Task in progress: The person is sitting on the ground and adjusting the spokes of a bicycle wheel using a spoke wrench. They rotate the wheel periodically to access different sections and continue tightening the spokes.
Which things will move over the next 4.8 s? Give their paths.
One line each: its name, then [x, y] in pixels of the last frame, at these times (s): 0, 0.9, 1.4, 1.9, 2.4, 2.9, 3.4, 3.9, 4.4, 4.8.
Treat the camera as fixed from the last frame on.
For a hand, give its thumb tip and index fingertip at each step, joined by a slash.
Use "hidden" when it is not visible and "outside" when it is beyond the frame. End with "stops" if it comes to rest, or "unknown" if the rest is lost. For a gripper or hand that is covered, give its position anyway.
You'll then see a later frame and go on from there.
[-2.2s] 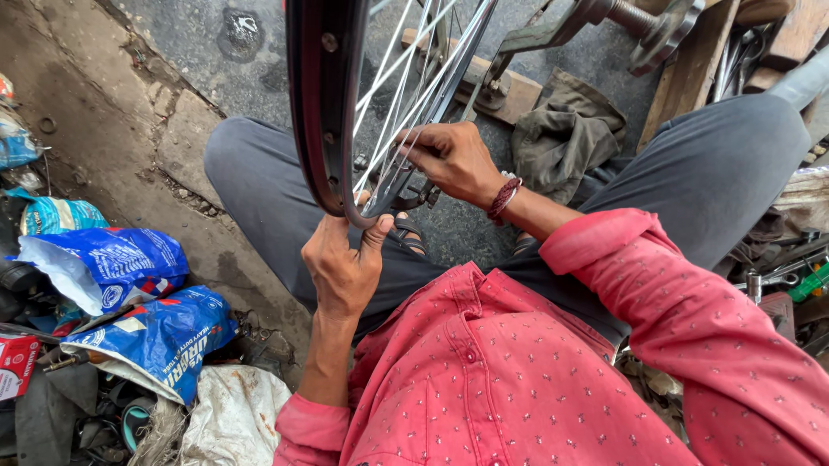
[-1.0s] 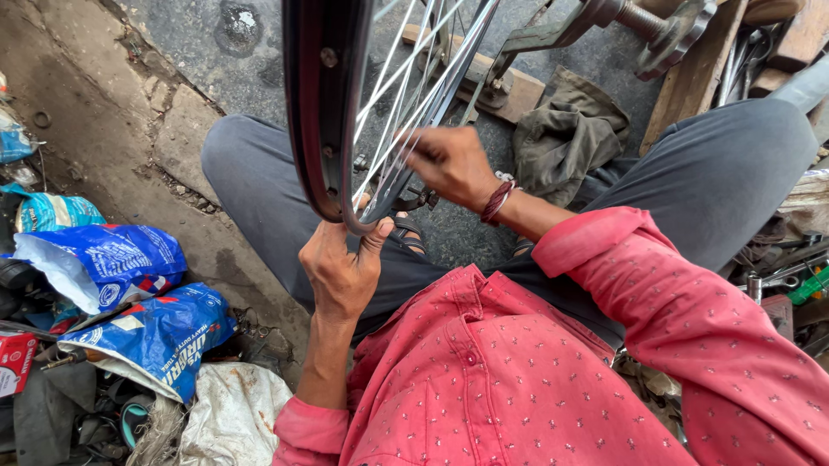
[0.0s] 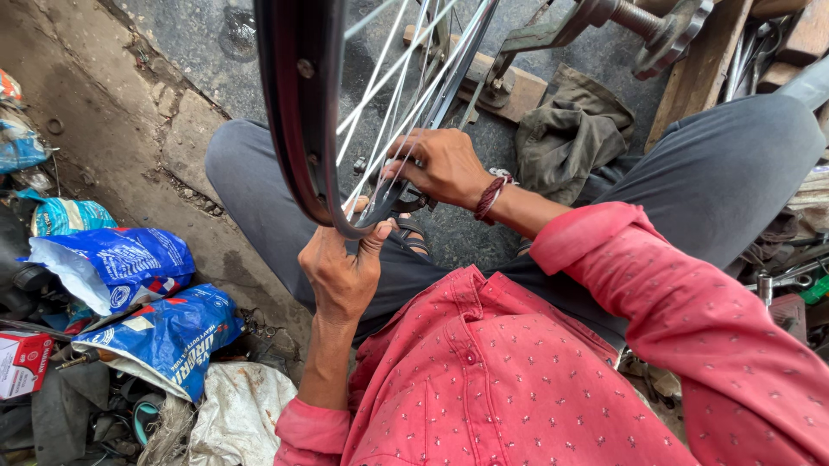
black bicycle wheel: [358, 96] [386, 94] [377, 97] [358, 98] [355, 99] [370, 97] [361, 99] [367, 99] stops
round metal spoke wrench: [399, 158] [423, 152] [415, 157] [406, 163] [392, 158] [438, 121] [406, 157] [439, 136] [413, 156] [411, 160]
left hand: [389, 221]/[365, 206] [387, 222]/[367, 210] [382, 227]/[355, 215] [376, 230]/[351, 215] [376, 228]/[350, 214] [373, 238]/[331, 215] [379, 225]/[352, 213] [382, 223]/[356, 208] [392, 216]/[371, 197] [393, 218]/[372, 201]
right hand: [387, 172]/[392, 157] [428, 143]/[438, 141] [413, 160]/[406, 142] [403, 177]/[385, 157] [373, 165]/[404, 157] [439, 121]/[452, 106] [411, 161]/[397, 142] [444, 136]/[435, 118] [416, 161]/[413, 144] [392, 166]/[415, 164]

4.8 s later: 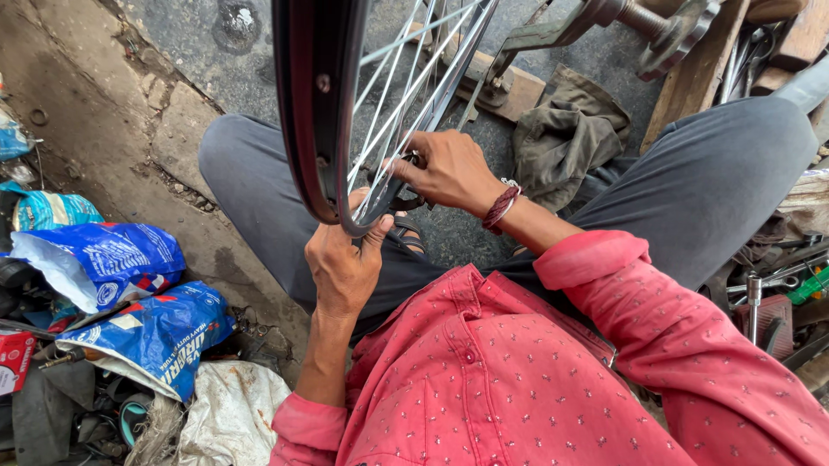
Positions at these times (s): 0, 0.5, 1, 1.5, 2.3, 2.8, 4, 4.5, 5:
black bicycle wheel: [368, 96] [370, 98] [366, 97] [362, 97] [379, 90] [359, 97] [389, 74] outside outside
round metal spoke wrench: [408, 158] [403, 153] [410, 155] [447, 118] [564, 66] [559, 66] [557, 79] [627, 111] outside
truing stand screw knob: [679, 38] [679, 38] [679, 38] [679, 38] [679, 38] [679, 38] [679, 38] [664, 51] [655, 59]
left hand: [390, 216]/[370, 199] [391, 215]/[371, 198] [391, 217]/[372, 198] [383, 237]/[333, 205] [362, 253]/[249, 193] [394, 231]/[351, 195] [381, 214]/[348, 194] [349, 212]/[328, 153] outside
right hand: [390, 163]/[413, 162] [393, 155]/[415, 149] [406, 165]/[385, 144] [461, 116]/[449, 93] [560, 51]/outside [560, 52]/[595, 4] [556, 43]/outside [668, 37]/outside outside

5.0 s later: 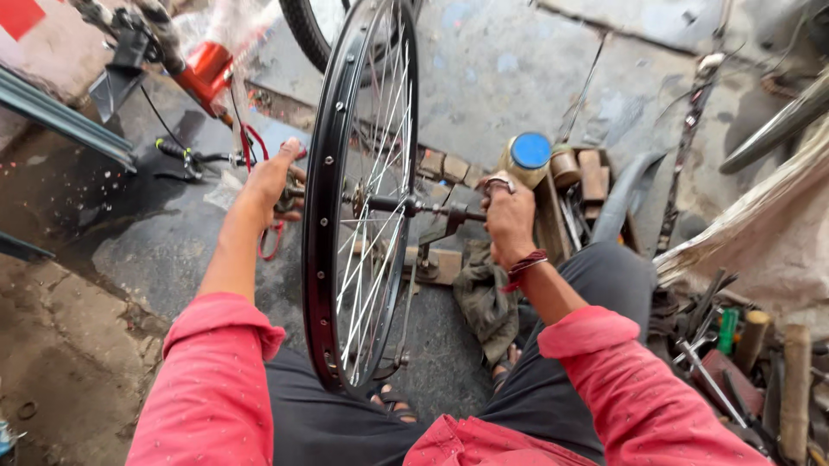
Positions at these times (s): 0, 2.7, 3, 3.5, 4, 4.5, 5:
round metal spoke wrench: [497, 185] [514, 187] [514, 194] [507, 176] [505, 212] [512, 203] [502, 194]
truing stand screw knob: [516, 215] [526, 209] [530, 211] [533, 210] [520, 218] [526, 216] [533, 218]
left hand: [300, 128]/[310, 171] [298, 137]/[309, 161] [308, 137]/[303, 169] [307, 154]/[300, 176] [306, 142]/[305, 166] [301, 145]/[304, 169] [300, 149]/[305, 173]
right hand: [496, 168]/[478, 176] [510, 165]/[499, 172] [513, 176]/[501, 177] [509, 179]/[498, 171] [513, 185]/[503, 177] [514, 190]/[504, 182] [506, 185]/[502, 194]

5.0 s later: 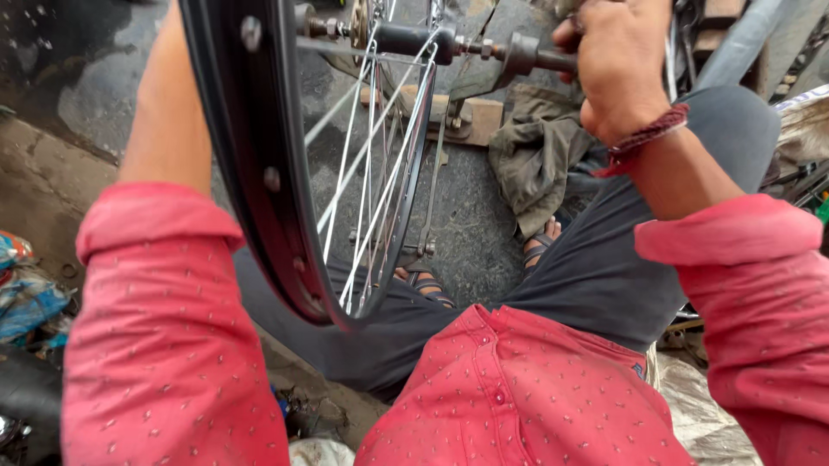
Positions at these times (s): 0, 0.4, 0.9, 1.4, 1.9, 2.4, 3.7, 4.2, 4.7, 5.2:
black bicycle wheel: [317, 136] [317, 136] [317, 136] [317, 136] [317, 136] [317, 136] [317, 136] [317, 136] [317, 136] [349, 146]
round metal spoke wrench: [576, 23] [578, 40] [569, 82] [582, 20] [592, 12] [556, 80] [563, 82] [579, 26] [523, 127] [485, 195]
truing stand screw knob: [619, 65] [606, 63] [602, 68] [607, 78] [615, 65] [592, 70] [599, 68] [606, 71] [609, 62] [606, 51]
truing stand screw knob: hidden hidden hidden [240, 46] hidden hidden hidden [258, 38] hidden hidden
left hand: outside outside outside outside outside outside outside/[278, 1] outside [265, 51]/[267, 52] [359, 215]/[345, 216]
right hand: [586, 7]/[577, 23] outside/[576, 2] [591, 34]/[575, 16] [578, 15]/[557, 7] [570, 6]/outside [573, 46]/[556, 26] [575, 46]/[560, 20] [581, 13]/[559, 4] [584, 54]/[572, 37] [442, 239]/[440, 245]

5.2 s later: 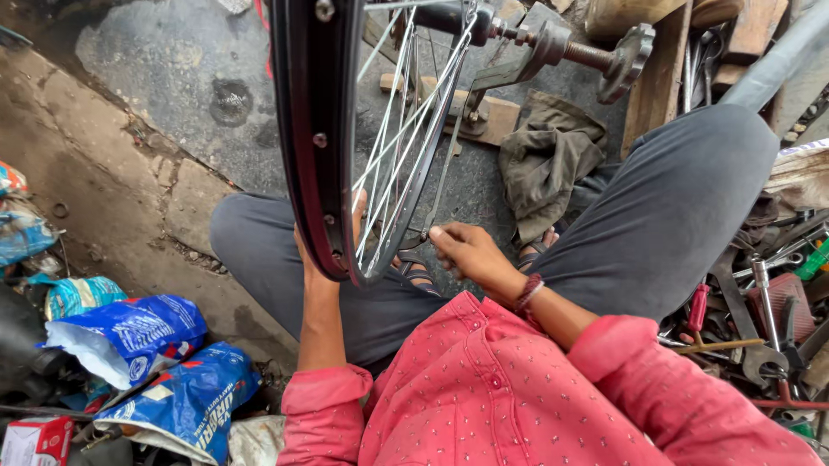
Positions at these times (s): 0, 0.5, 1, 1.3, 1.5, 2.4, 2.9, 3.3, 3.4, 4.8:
black bicycle wheel: [363, 119] [368, 125] [369, 135] [371, 137] [376, 134] [375, 140] [378, 143] [374, 142] [375, 141] [402, 111]
round metal spoke wrench: [487, 196] [453, 242] [457, 257] [459, 238] [462, 246] [461, 248] [458, 236] [461, 232] [460, 233] [472, 236]
left hand: [360, 197]/[345, 197] [315, 217]/[328, 211] [385, 290]/[318, 241] [386, 289]/[328, 254] [392, 270]/[366, 258] [398, 277]/[365, 250] [398, 279]/[358, 256] [340, 285]/[326, 240] [321, 236]/[313, 204] [362, 197]/[365, 189]
right hand: [438, 234]/[435, 241] [434, 241]/[438, 239] [436, 237]/[440, 233] [441, 230]/[442, 222] [452, 214]/[446, 222] [448, 217]/[444, 234] [435, 246]/[439, 224] [438, 236]/[438, 226] [437, 236]/[438, 225] [454, 226]/[452, 220]

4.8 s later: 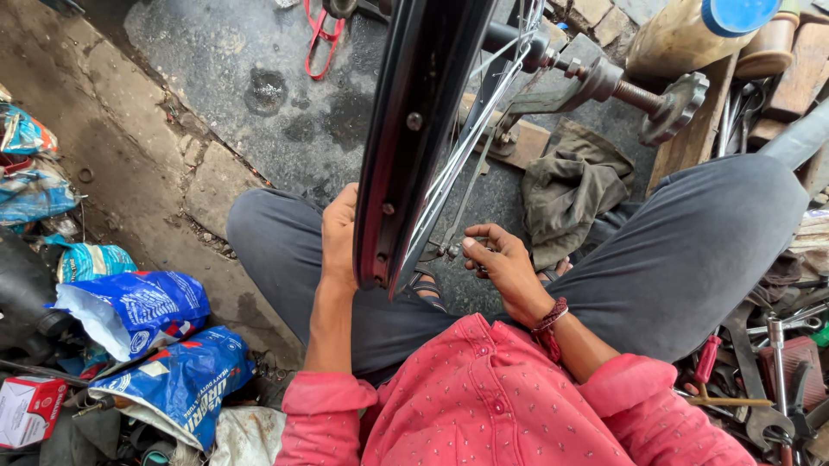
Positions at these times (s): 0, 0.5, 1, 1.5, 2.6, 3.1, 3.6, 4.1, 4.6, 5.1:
black bicycle wheel: [434, 127] [435, 128] [432, 129] [426, 129] [382, 165] [382, 168] [375, 162] [351, 143] [357, 153] [363, 152]
round metal spoke wrench: [483, 256] [482, 257] [479, 257] [478, 256] hidden hidden [453, 250] [474, 242] [476, 235] [485, 229]
left hand: [379, 203]/[384, 196] [379, 208]/[383, 196] [374, 208]/[377, 197] [402, 292]/[342, 257] [377, 285]/[277, 241] [376, 269]/[286, 222] [367, 255]/[299, 222] [405, 275]/[356, 233] [389, 275]/[352, 251] [387, 272]/[356, 253]
right hand: [467, 244]/[465, 238] [465, 244]/[464, 239] [464, 244]/[462, 237] [462, 243]/[460, 237] [442, 257]/[443, 233] [433, 244]/[444, 234] [430, 260]/[445, 220] [461, 223]/[464, 213] [456, 227]/[455, 224] [478, 234]/[476, 207]

